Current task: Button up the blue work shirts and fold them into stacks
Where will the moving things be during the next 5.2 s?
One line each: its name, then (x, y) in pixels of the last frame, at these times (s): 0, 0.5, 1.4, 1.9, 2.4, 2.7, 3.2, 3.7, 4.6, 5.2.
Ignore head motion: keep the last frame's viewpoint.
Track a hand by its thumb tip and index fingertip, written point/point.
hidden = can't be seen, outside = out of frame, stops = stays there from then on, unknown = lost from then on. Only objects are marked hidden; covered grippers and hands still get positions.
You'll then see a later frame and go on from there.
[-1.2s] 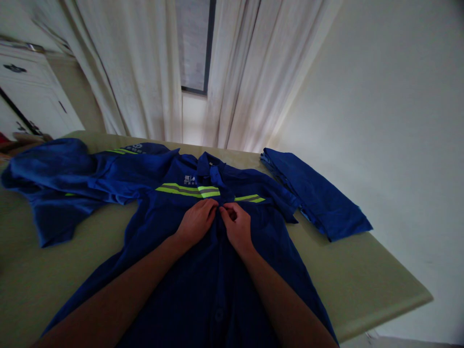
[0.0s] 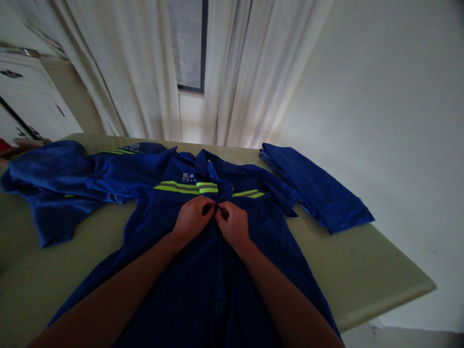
blue work shirt with reflective stripe: (218, 245) (218, 245) (217, 245) (217, 244) (215, 251) (212, 263) (207, 257) (207, 275) (210, 264) (209, 257)
left hand: (212, 206)/(215, 206) (214, 206)/(217, 204) (213, 204)/(213, 200) (215, 204)/(214, 198) (205, 226)/(208, 204) (214, 217)/(209, 206) (212, 200)/(212, 206) (206, 221)/(211, 210) (219, 183)/(216, 183) (203, 169)/(202, 166)
right hand: (219, 210)/(215, 209) (219, 208)/(217, 206) (216, 210)/(214, 208) (216, 210)/(215, 205) (230, 220)/(228, 216) outside unknown

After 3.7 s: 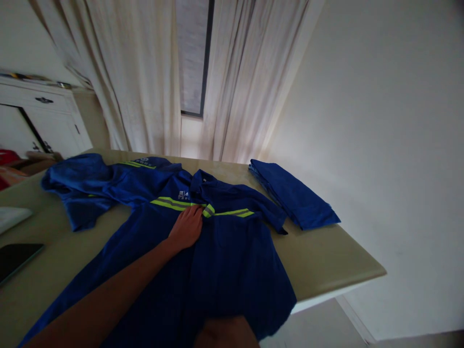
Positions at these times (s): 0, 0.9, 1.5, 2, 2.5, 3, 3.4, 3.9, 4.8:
blue work shirt with reflective stripe: (199, 261) (202, 255) (202, 249) (201, 245) stops
left hand: (201, 217)/(206, 210) (212, 188)/(210, 188) (200, 178)/(199, 176) (197, 177)/(196, 175) (195, 180)/(201, 177) (193, 184)/(200, 183) (194, 185)/(201, 187) (200, 190)/(208, 193) (212, 185)/(212, 186)

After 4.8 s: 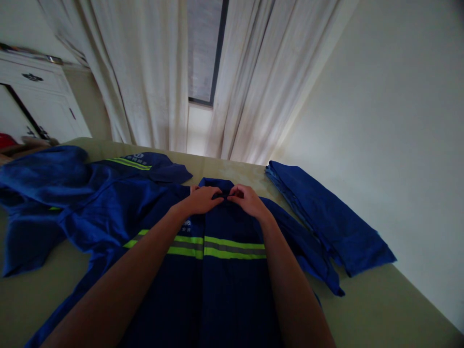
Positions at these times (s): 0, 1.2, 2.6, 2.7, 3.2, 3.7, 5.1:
blue work shirt with reflective stripe: (202, 291) (201, 290) (203, 295) (202, 297) (200, 295) (198, 300) (198, 301)
left hand: (221, 198)/(222, 198) (201, 192)/(210, 184) (191, 203)/(199, 202) (188, 206)/(197, 205) (210, 211)/(213, 198) unknown
right hand: (227, 200)/(229, 197) (227, 201)/(225, 195) (227, 213)/(223, 208) (224, 216)/(223, 211) (215, 221)/(217, 204) stops

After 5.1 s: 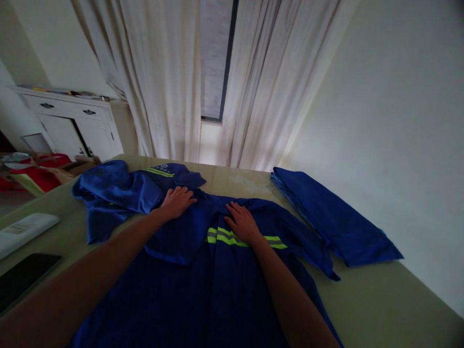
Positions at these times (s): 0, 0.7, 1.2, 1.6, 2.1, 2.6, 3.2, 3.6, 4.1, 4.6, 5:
blue work shirt with reflective stripe: (213, 280) (211, 281) (211, 284) (208, 284) (213, 282) (205, 285) (212, 291) (208, 289) (208, 288) (214, 281) (218, 276)
left hand: (195, 198)/(192, 197) (181, 202)/(182, 188) (140, 233)/(153, 216) unknown
right hand: (225, 217)/(226, 205) (225, 217)/(226, 205) (225, 217)/(226, 204) (224, 217)/(226, 205) (221, 206)/(220, 199) (181, 198)/(186, 198) (284, 213)/(288, 212) (307, 238)/(314, 237) (319, 239)/(326, 233) (326, 240)/(322, 239) (278, 260)/(265, 251)

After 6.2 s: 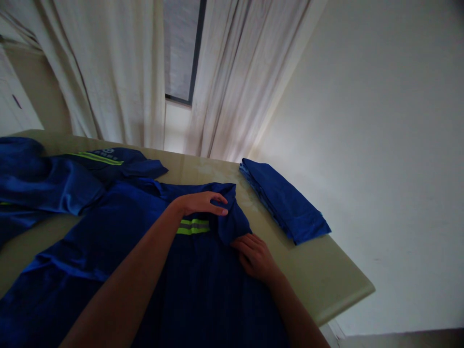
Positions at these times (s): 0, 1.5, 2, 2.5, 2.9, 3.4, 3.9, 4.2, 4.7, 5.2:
blue work shirt with reflective stripe: (172, 272) (182, 263) (180, 265) (167, 273) (170, 273) (170, 272) (169, 268) (169, 271) (166, 269) (165, 270)
left hand: (224, 213)/(227, 205) (228, 189)/(225, 190) (239, 224)/(243, 208) (201, 231)/(222, 222) (233, 218)/(237, 216) (216, 201)/(225, 193) (198, 198)/(210, 201) (192, 183)/(198, 182) (192, 193)/(195, 186) (185, 195)/(196, 190)
right hand: (240, 251)/(229, 246) (231, 248)/(229, 233) (249, 233)/(249, 220) (253, 238)/(249, 223) (244, 234)/(247, 226) (250, 232)/(246, 224) (252, 234)/(242, 223) (249, 233)/(242, 221) (246, 232)/(242, 224) (229, 232)/(221, 215)

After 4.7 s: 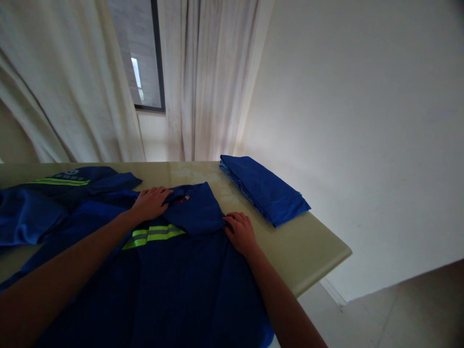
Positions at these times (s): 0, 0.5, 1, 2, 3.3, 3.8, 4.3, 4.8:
blue work shirt with reflective stripe: (146, 277) (145, 279) (147, 277) (145, 284) (142, 310) (137, 282) (133, 253) (142, 249)
left hand: (168, 199)/(171, 191) (160, 202)/(172, 195) (168, 202)/(177, 198) (166, 201)/(163, 205) outside unknown
right hand: (226, 225)/(222, 218) (208, 229)/(197, 213) (225, 201)/(224, 198) (187, 233)/(186, 216) outside/(253, 326) unknown

